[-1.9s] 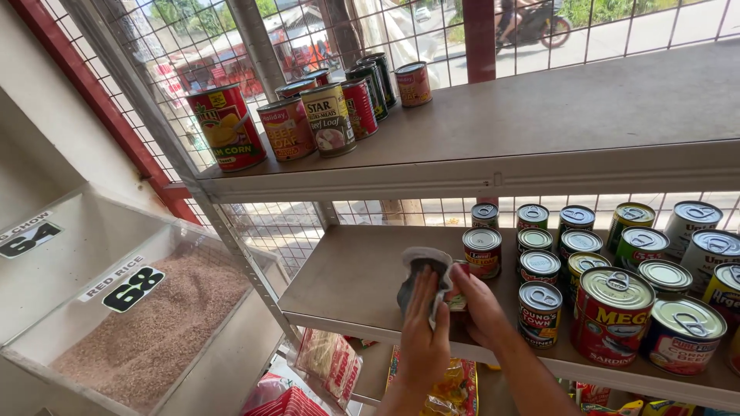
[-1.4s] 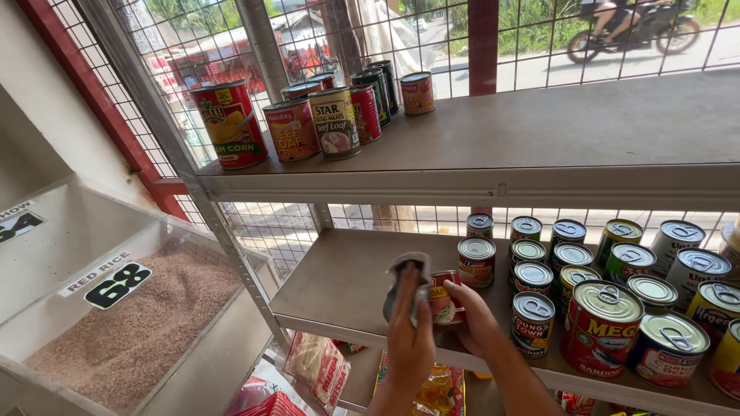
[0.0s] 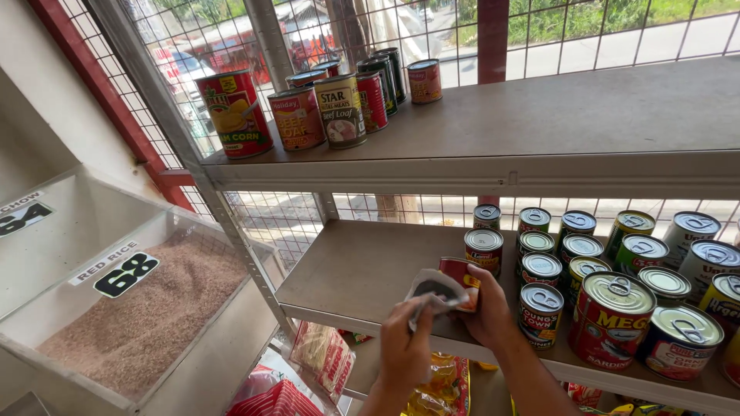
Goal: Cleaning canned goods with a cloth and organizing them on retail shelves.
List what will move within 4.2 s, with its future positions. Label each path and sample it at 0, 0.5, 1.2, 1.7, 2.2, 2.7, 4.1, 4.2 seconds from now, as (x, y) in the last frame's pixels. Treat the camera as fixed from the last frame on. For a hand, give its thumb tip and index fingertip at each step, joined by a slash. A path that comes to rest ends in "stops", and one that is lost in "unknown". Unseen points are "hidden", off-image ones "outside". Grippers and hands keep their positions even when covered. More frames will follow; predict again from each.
gray cloth with white edging: (435, 294) (436, 287) (418, 303) (442, 298) (421, 293) (417, 308) hidden hidden
red Ligo beef loaf can: (460, 284) (466, 288) (461, 288) (471, 298) (450, 295) (455, 282) stops
left hand: (432, 310)/(442, 300) (440, 312)/(446, 301) (419, 318)/(431, 300) (454, 342)/(469, 324) (426, 309)/(431, 282) (427, 320)/(436, 301) unknown

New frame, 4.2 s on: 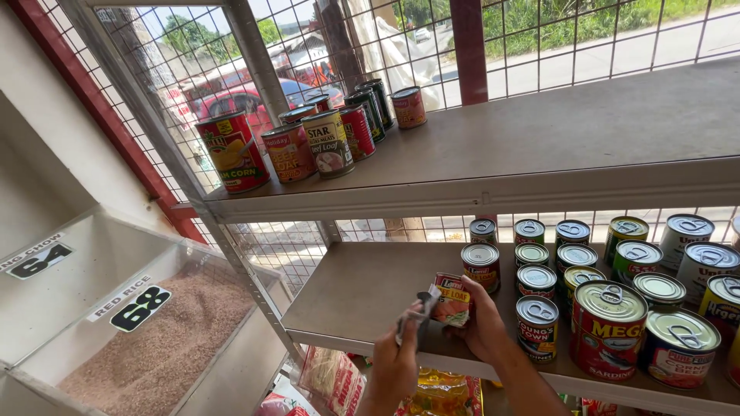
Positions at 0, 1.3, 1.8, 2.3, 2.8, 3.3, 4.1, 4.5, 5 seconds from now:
gray cloth with white edging: hidden (435, 296) (423, 303) (430, 312) (427, 301) (421, 291) (426, 309) (425, 298) (428, 302)
right hand: (463, 282)/(440, 286) (459, 286)/(448, 293) (465, 278)/(452, 288) (469, 278)/(445, 285) (461, 280)/(447, 286) (449, 293)/(435, 294) (462, 277)/(438, 287) (466, 278)/(445, 285) (460, 280)/(438, 286)

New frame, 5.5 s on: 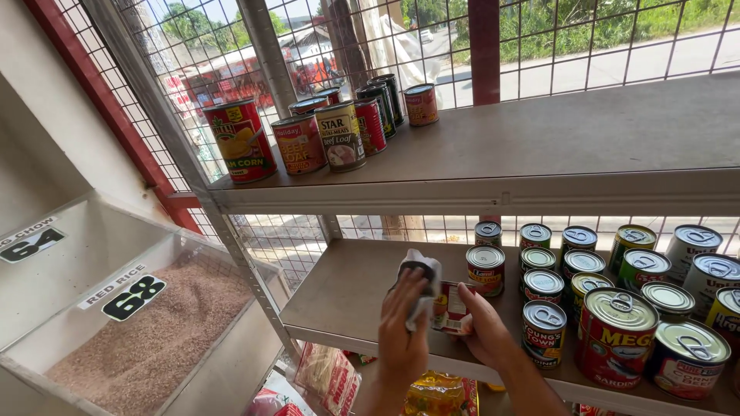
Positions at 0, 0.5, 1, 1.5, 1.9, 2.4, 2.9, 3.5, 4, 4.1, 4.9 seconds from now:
gray cloth with white edging: (417, 281) (383, 277) (382, 297) (381, 298) (379, 300) (379, 302) (381, 302) (382, 299) (383, 297) (384, 295) (388, 303)
red Ligo beef loaf can: (452, 307) (468, 315) (466, 323) (493, 307) (499, 309) (489, 306) (489, 307) (493, 301) stops
left hand: (427, 313)/(430, 285) (379, 291)/(378, 264) (411, 303)/(395, 293) (408, 306)/(393, 293) (407, 307)/(391, 295) (407, 309)/(391, 295) (408, 311)/(392, 294) (408, 309)/(392, 291) (411, 307)/(394, 292) (414, 308)/(395, 290) (407, 306)/(400, 296)
right hand: (466, 288)/(451, 298) (478, 287)/(453, 297) (454, 317)/(457, 295) (491, 322)/(480, 278) (494, 322)/(496, 269) (494, 319)/(485, 286) (493, 314)/(488, 290) (504, 270)/(506, 264) (480, 275)/(472, 266) (451, 273)/(443, 274) (444, 112)/(452, 92)

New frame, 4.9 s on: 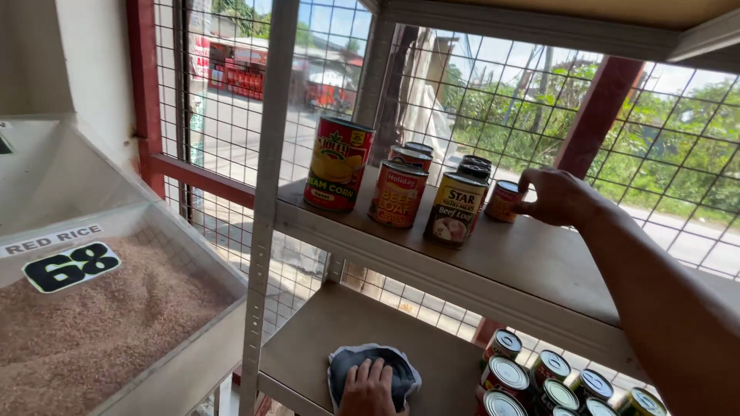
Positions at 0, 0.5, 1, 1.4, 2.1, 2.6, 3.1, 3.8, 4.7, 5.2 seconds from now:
gray cloth with white edging: (372, 373) (375, 369) (376, 372) (376, 377) (357, 353) outside outside (406, 408) (378, 415) (378, 392)
small orange and red can: (504, 201) (547, 153) outside (436, 415) outside (447, 410) (447, 404) outside outside (446, 415)
left hand: (394, 386)/(387, 369) (404, 398)/(389, 363) (395, 405)/(389, 364) (404, 400)/(389, 367) (351, 368)/(355, 358) outside outside outside (367, 415)/outside (371, 400)/(378, 403)
right hand: (517, 206)/(529, 191) (543, 158)/(565, 129) outside/(462, 383) (441, 409)/(433, 396) (443, 402)/(422, 401) (461, 392)/(437, 392) (471, 384)/(446, 412) (435, 405)/(434, 408) (434, 412)/(433, 405) (450, 402)/(447, 396)

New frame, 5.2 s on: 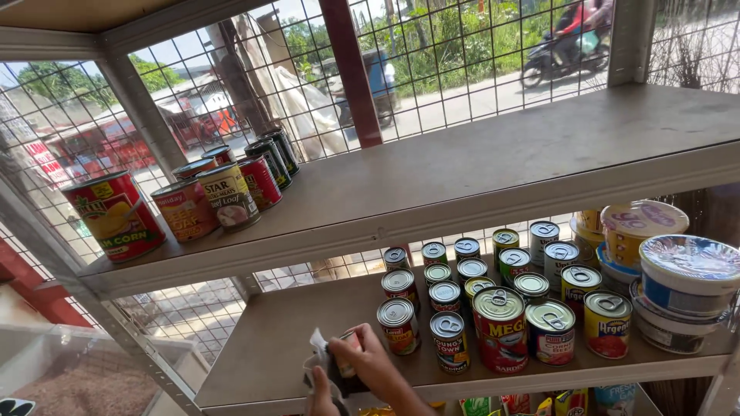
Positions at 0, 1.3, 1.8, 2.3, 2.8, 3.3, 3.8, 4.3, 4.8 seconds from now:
gray cloth with white edging: (321, 364) (319, 379) (322, 381) (318, 374) (317, 387) (327, 379) (316, 381) (316, 388) (325, 395)
small orange and red can: (348, 352) (340, 349) (341, 355) (340, 358) (338, 367) (350, 357) (343, 358) stops
left hand: (315, 374)/(329, 372) (301, 372)/(325, 379) (305, 382)/(332, 393) (313, 378)/(334, 375) (303, 387)/(328, 384) (337, 393)/(325, 362) (342, 401)/(322, 366) (328, 397)/(320, 366) (314, 397)/(330, 382)
right hand: (335, 343)/(343, 338) (331, 346)/(334, 338) (349, 326)/(336, 349) (332, 342)/(328, 359) (339, 337)/(335, 342) (343, 334)/(335, 349) (333, 345)/(326, 353) (331, 351)/(329, 351) (345, 332)/(330, 339)

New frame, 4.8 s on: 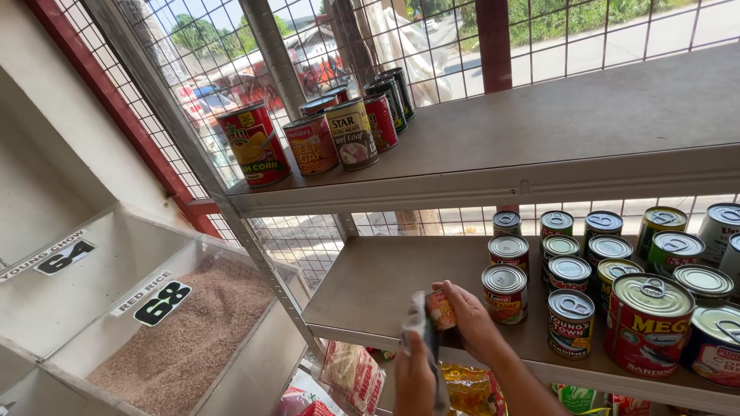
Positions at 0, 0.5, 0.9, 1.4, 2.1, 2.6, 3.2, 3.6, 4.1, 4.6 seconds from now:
gray cloth with white edging: (423, 339) (409, 328) (424, 331) (425, 333) (364, 282) (385, 301) stops
small orange and red can: (441, 309) (441, 307) (448, 304) (450, 299) (442, 308) (443, 328) (494, 329) (499, 339) (500, 336) (471, 341)
left hand: (413, 337)/(428, 328) (392, 321)/(417, 328) (403, 327)/(424, 340) (433, 346)/(439, 336) (388, 276)/(380, 261) (418, 293)/(404, 280) stops
right hand: (449, 285)/(432, 289) (452, 284)/(434, 286) (448, 285)/(439, 282) (451, 285)/(446, 275) (438, 298)/(447, 290) (435, 323)/(436, 302) (481, 330)/(516, 314) (485, 340)/(524, 328) (485, 331)/(528, 323) (469, 304)/(483, 298)

